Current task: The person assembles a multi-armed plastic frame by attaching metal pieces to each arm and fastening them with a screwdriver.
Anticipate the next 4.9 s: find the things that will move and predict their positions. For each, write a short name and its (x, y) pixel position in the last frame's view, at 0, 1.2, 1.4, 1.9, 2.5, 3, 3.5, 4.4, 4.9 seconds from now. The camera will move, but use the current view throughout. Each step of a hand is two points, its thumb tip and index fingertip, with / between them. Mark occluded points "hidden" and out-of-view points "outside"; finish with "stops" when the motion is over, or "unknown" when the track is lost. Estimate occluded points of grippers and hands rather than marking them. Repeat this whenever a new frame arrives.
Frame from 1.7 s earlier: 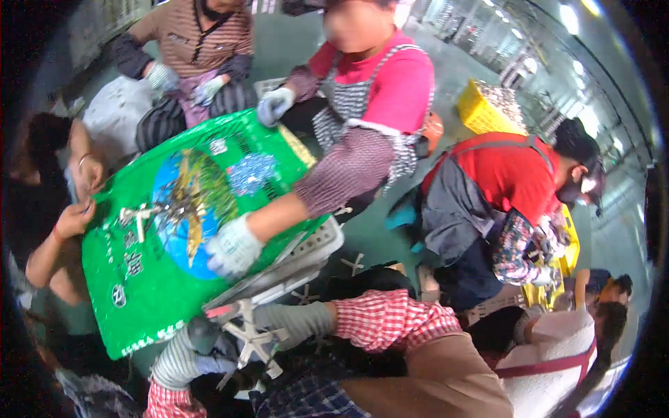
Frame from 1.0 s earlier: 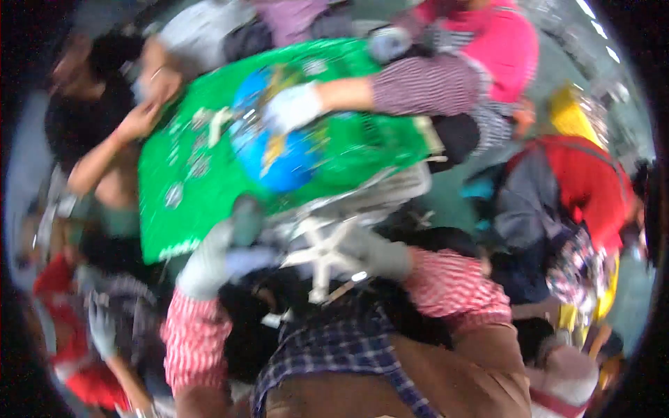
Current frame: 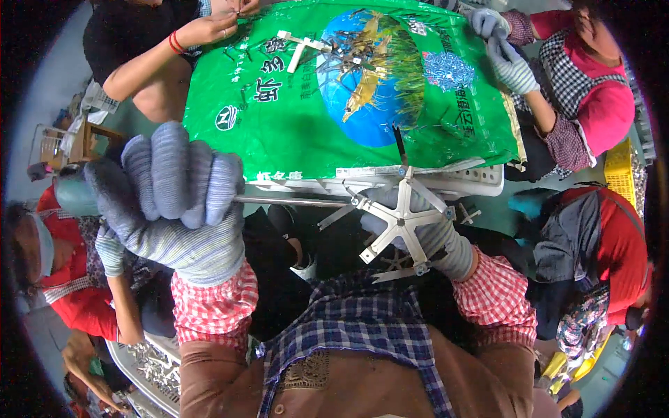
screwdriver with dark green handle: (193, 193) (232, 180) (226, 194) (238, 140) (244, 165) (274, 104) (373, 117) (345, 135) (316, 145)
white five-armed plastic frame with metal strips: (402, 220) (397, 223) (399, 231) (400, 215) (405, 216) (451, 193) (467, 193) (460, 204) (427, 210)
left hand: (87, 180)/(141, 211) (156, 134)/(191, 186) (138, 167)/(187, 206) (174, 102)/(227, 76) (160, 115)/(200, 164) (299, 86)/(313, 89) (384, 123)/(370, 114) (377, 154)/(375, 149) (358, 161)/(360, 152)
right hand: (388, 216)/(370, 194) (379, 229)/(366, 212) (384, 252)/(368, 225) (378, 229)/(372, 202) (383, 231)/(374, 203) (411, 221)/(413, 185) (467, 194)/(460, 169) (420, 197)/(415, 168) (390, 197)/(381, 164)

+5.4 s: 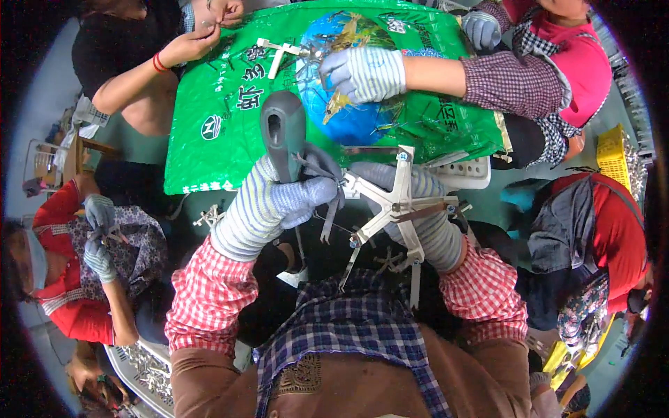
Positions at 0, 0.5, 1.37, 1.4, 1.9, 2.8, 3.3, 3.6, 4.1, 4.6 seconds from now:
screwdriver with dark green handle: (290, 167) (302, 172) (305, 183) (303, 183) (215, 154) (185, 192) (189, 192) (195, 193) (190, 184) (191, 171)
white five-armed plastic frame with metal strips: (398, 208) (396, 216) (388, 210) (388, 210) (395, 207) (377, 211) (377, 214) (376, 216) (380, 220) (383, 211)
left hand: (330, 190)/(324, 174) (339, 189)/(336, 179) (336, 224)/(337, 202) (335, 222)/(336, 200) (236, 137)/(241, 159) (94, 175)/(141, 204) (107, 174)/(155, 208) (116, 167)/(162, 200) (105, 178)/(156, 194) (111, 177)/(180, 157)
right hand: (366, 195)/(354, 171) (365, 204)/(367, 177) (386, 230)/(371, 193) (387, 226)/(369, 194) (390, 212)/(387, 198) (371, 228)/(355, 196) (365, 233)/(349, 204) (369, 240)/(355, 195) (373, 252)/(359, 218) (375, 237)/(360, 212)

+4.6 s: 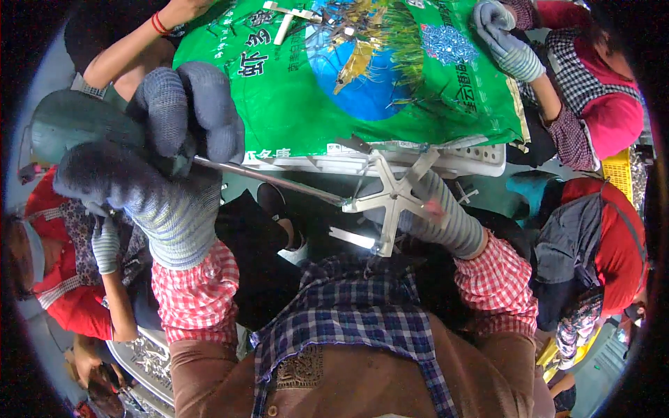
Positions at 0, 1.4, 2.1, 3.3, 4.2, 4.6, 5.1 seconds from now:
screwdriver with dark green handle: (178, 155) (190, 125) (182, 206) (207, 181) (200, 199) (200, 214) (197, 204)
white five-armed plastic frame with metal strips: (396, 195) (384, 193) (388, 200) (400, 194) (400, 195) (410, 193) (404, 198)
left hand: (74, 178)/(166, 136) (125, 89)/(201, 89) (111, 237)/(192, 237) (140, 131)/(185, 179) (116, 182)/(177, 206) (98, 252)/(179, 243) (91, 210)/(173, 226)
right hand: (386, 223)/(371, 195) (379, 210)/(365, 177) (379, 227)/(368, 202) (417, 182)/(378, 172) (389, 205)/(383, 183) (423, 183)/(396, 165) (422, 176)/(394, 159)

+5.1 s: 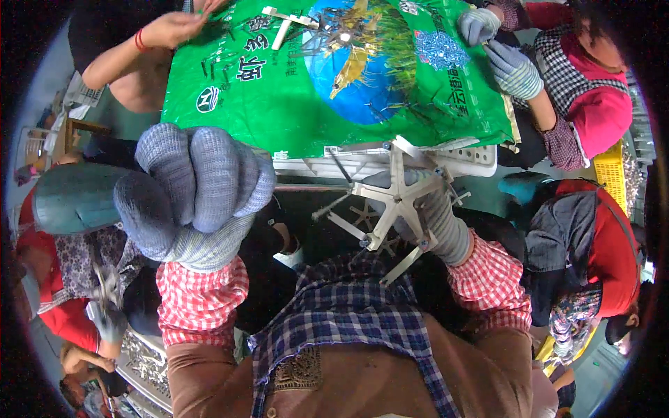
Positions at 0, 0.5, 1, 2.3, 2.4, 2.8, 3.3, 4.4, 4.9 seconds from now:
screwdriver with dark green handle: (199, 192) (207, 185) (206, 175) (161, 158) (185, 152) (334, 207) (152, 384) (239, 167) (266, 164)
white five-armed plastic frame with metal strips: (398, 200) (399, 204) (396, 202) (414, 161) (425, 155) (389, 189) outside hidden hidden
bare white five-armed plastic frame: (387, 246) (387, 246) (387, 246) (387, 246) (387, 246) (387, 246) (387, 246) (387, 246) (356, 233)
left hand: (95, 191)/(174, 215) (96, 202)/(167, 216) (125, 144)/(179, 189) (76, 133)/(115, 179) (174, 113)/(207, 128) (373, 221)/(365, 183) (132, 404)/(112, 393) (288, 151)/(299, 146) (318, 175)/(329, 167)
right hand: (416, 178)/(388, 162) (400, 206)/(378, 181) (388, 204)/(379, 165) (384, 189)/(371, 152) (389, 173)/(390, 132) (360, 221)/(347, 182) (338, 209)/(331, 199) (385, 250)/(386, 230) (360, 236)/(357, 222)

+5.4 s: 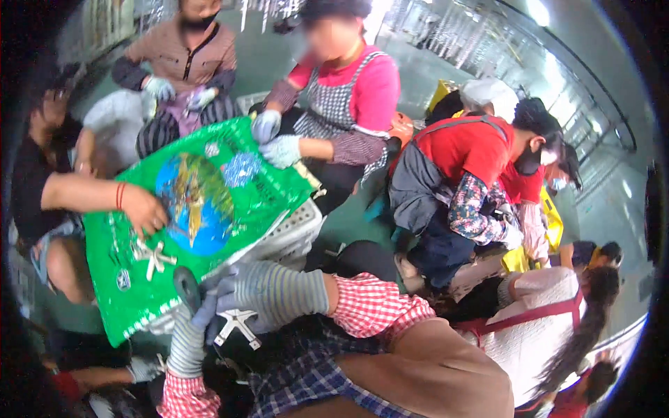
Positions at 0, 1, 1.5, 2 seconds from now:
screwdriver with dark green handle: (192, 298) (172, 253) (164, 230) (166, 237)
bare white five-armed plastic frame: (236, 325) hidden hidden (307, 175)
left hand: (213, 294)/(214, 288) (240, 217)/(236, 229) (223, 243)/(221, 249) (219, 247)/(217, 253)
right hand: (252, 324)/(218, 310) (416, 126)/(395, 94) (399, 189)/(398, 147) (317, 248)/(292, 231)

